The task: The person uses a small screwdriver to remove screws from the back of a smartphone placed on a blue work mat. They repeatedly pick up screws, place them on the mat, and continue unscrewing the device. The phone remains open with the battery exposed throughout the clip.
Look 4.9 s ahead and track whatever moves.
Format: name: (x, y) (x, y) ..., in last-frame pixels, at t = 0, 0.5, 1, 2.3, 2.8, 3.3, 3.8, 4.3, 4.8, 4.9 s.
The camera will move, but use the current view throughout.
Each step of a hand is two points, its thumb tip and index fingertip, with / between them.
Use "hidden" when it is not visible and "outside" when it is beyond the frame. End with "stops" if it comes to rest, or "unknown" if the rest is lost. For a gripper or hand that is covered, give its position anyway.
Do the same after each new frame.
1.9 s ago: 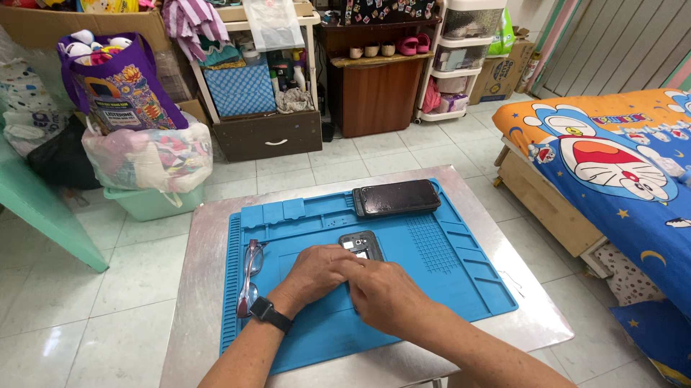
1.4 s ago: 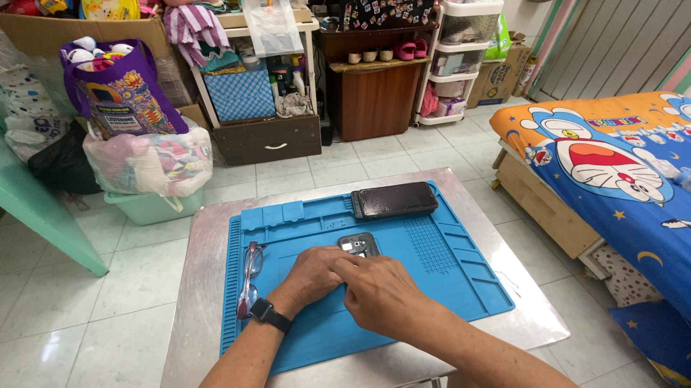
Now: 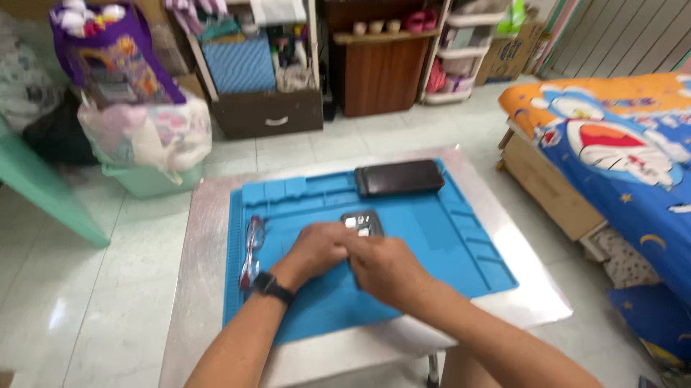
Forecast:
small gold screwdriver: hidden hidden hidden (377, 248) (387, 241) (393, 227) (425, 213) (423, 216) (429, 196) (435, 192)
left hand: (349, 247)/(355, 237) (354, 237)/(355, 239) (359, 237)/(355, 243) (356, 244)/(354, 247) (353, 249)/(361, 240) (365, 250)/(367, 249) (334, 188)/(318, 204) (336, 186)/(332, 191) (351, 178)/(343, 190) (343, 203)/(343, 213)
right hand: (354, 252)/(348, 252) (356, 247)/(334, 228) (363, 253)/(330, 234) (372, 250)/(349, 240) (387, 235)/(368, 219) (400, 222)/(382, 200) (437, 200)/(432, 190) (432, 198)/(429, 191) (440, 192)/(439, 181) (445, 188)/(442, 180)

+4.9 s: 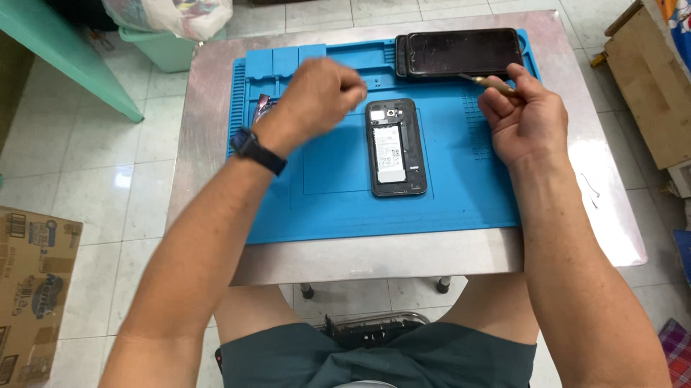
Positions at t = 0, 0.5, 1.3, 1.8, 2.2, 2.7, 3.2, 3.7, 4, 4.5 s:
small gold screwdriver: (498, 86) (479, 104) (430, 132) (419, 132) (411, 132) (411, 131) (406, 129) (409, 124) (409, 123) (413, 128)
left hand: (367, 92)/(365, 106) (378, 109)/(370, 109) (374, 114)/(372, 104) (375, 116)/(373, 103) (357, 110)/(346, 125) (353, 110)/(342, 124) (358, 108)/(348, 128) stops
right hand: (516, 81)/(513, 69) (503, 73)/(502, 54) (446, 102)/(433, 96) (415, 105)/(407, 87) (414, 101)/(398, 89) (404, 108)/(398, 94) (410, 108)/(385, 84) (405, 106)/(387, 87) (400, 123)/(380, 88) (415, 110)/(388, 89)

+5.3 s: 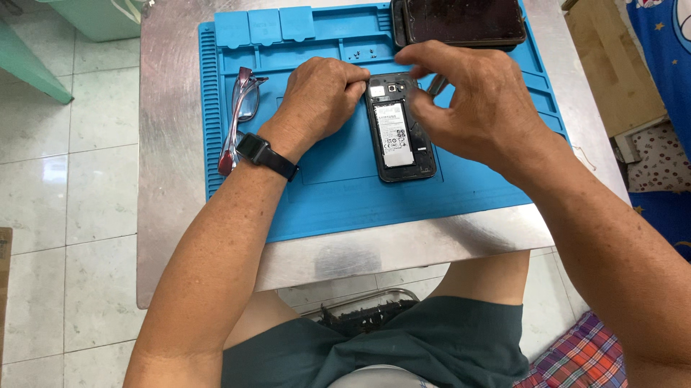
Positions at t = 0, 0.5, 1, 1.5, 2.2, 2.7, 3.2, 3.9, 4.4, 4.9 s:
small gold screwdriver: (432, 93) (437, 88) (434, 94) (448, 92) (451, 94) (455, 92) (465, 82) (478, 43) (478, 46) (412, 57)
left hand: (356, 83)/(357, 98) (354, 82)/(359, 95) (360, 87)/(369, 77) (361, 89)/(369, 77) (367, 91)/(377, 84) (367, 89)/(377, 81) (413, 122)/(412, 100) (366, 38)/(348, 37) (358, 26)/(346, 35) (383, 138)/(358, 104)
right hand: (418, 92)/(399, 61) (427, 76)/(404, 67) (432, 100)/(404, 50) (464, 80)/(438, 43) (463, 80)/(441, 49) (471, 78)/(449, 45) (487, 65)/(477, 27) (505, 27)/outside (504, 22)/outside (425, 10)/(406, 10)

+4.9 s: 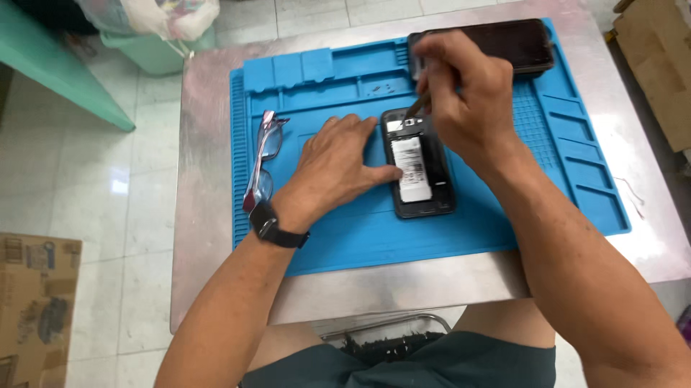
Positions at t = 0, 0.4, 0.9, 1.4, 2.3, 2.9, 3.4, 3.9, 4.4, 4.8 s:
small gold screwdriver: (423, 99) (397, 112) (393, 114) (392, 114) (393, 104) (393, 96) (397, 98) (400, 93) (399, 99) (405, 98)
left hand: (400, 173)/(376, 138) (402, 169)/(380, 141) (403, 172)/(374, 151) (400, 172)/(375, 146) (401, 172)/(374, 149) (401, 171)/(374, 150) (400, 173)/(375, 151) (402, 173)/(375, 152) stops
right hand: (435, 54)/(415, 55) (406, 73)/(390, 70) (398, 86)/(373, 72) (385, 75)/(386, 65) (384, 70)/(358, 50) (390, 95)/(352, 60) (395, 79)/(368, 37) (395, 90)/(363, 42) (381, 102)/(358, 43) (380, 90)/(368, 56)

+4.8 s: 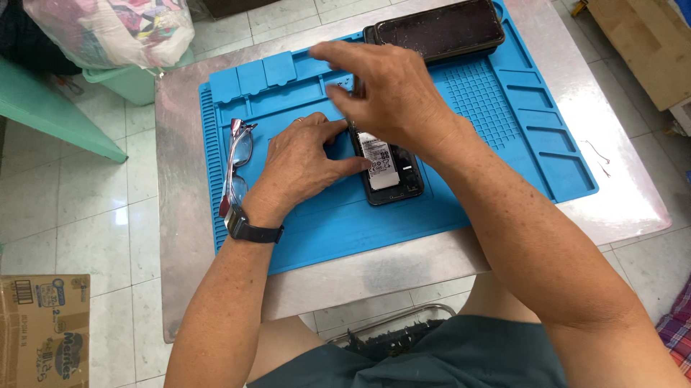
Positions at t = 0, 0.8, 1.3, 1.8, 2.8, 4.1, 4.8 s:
small gold screwdriver: (357, 88) (369, 76) (373, 73) (370, 77) (365, 77) (401, 52) (431, 23)
left hand: (369, 162)/(343, 151) (367, 158)/(350, 127) (361, 154)/(350, 131) (361, 154)/(348, 129) (351, 133)/(344, 121) (340, 121)/(342, 118) (339, 69)/(337, 78)
right hand: (333, 85)/(314, 53) (360, 69)/(333, 30) (364, 69)/(336, 27) (360, 71)/(333, 31) (361, 66)/(331, 24) (411, 29)/outside outside/(434, 2)

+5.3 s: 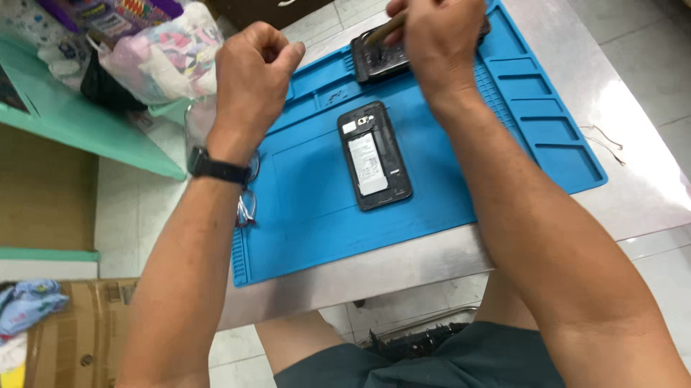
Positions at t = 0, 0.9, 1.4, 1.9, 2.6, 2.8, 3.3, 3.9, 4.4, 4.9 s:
black smartphone with exposed battery: (375, 155) (375, 155) (375, 155) (361, 142) (356, 135) stops
small gold screwdriver: (389, 28) (460, 164) (433, 149) (418, 152) (410, 146) (416, 147) (419, 144) (424, 145) (427, 143) (421, 143)
left hand: (300, 43)/(288, 62) (324, 134)/(322, 106) (326, 138)/(315, 114) (315, 122)/(328, 108) stops
right hand: outside/(397, 0) (403, 130)/(396, 141) (383, 130)/(389, 141) (374, 115)/(375, 129) (371, 94)/(382, 121) (377, 93)/(365, 107) (375, 96)/(361, 108) (382, 94)/(369, 106) (386, 94)/(370, 98) (378, 93)/(364, 104)

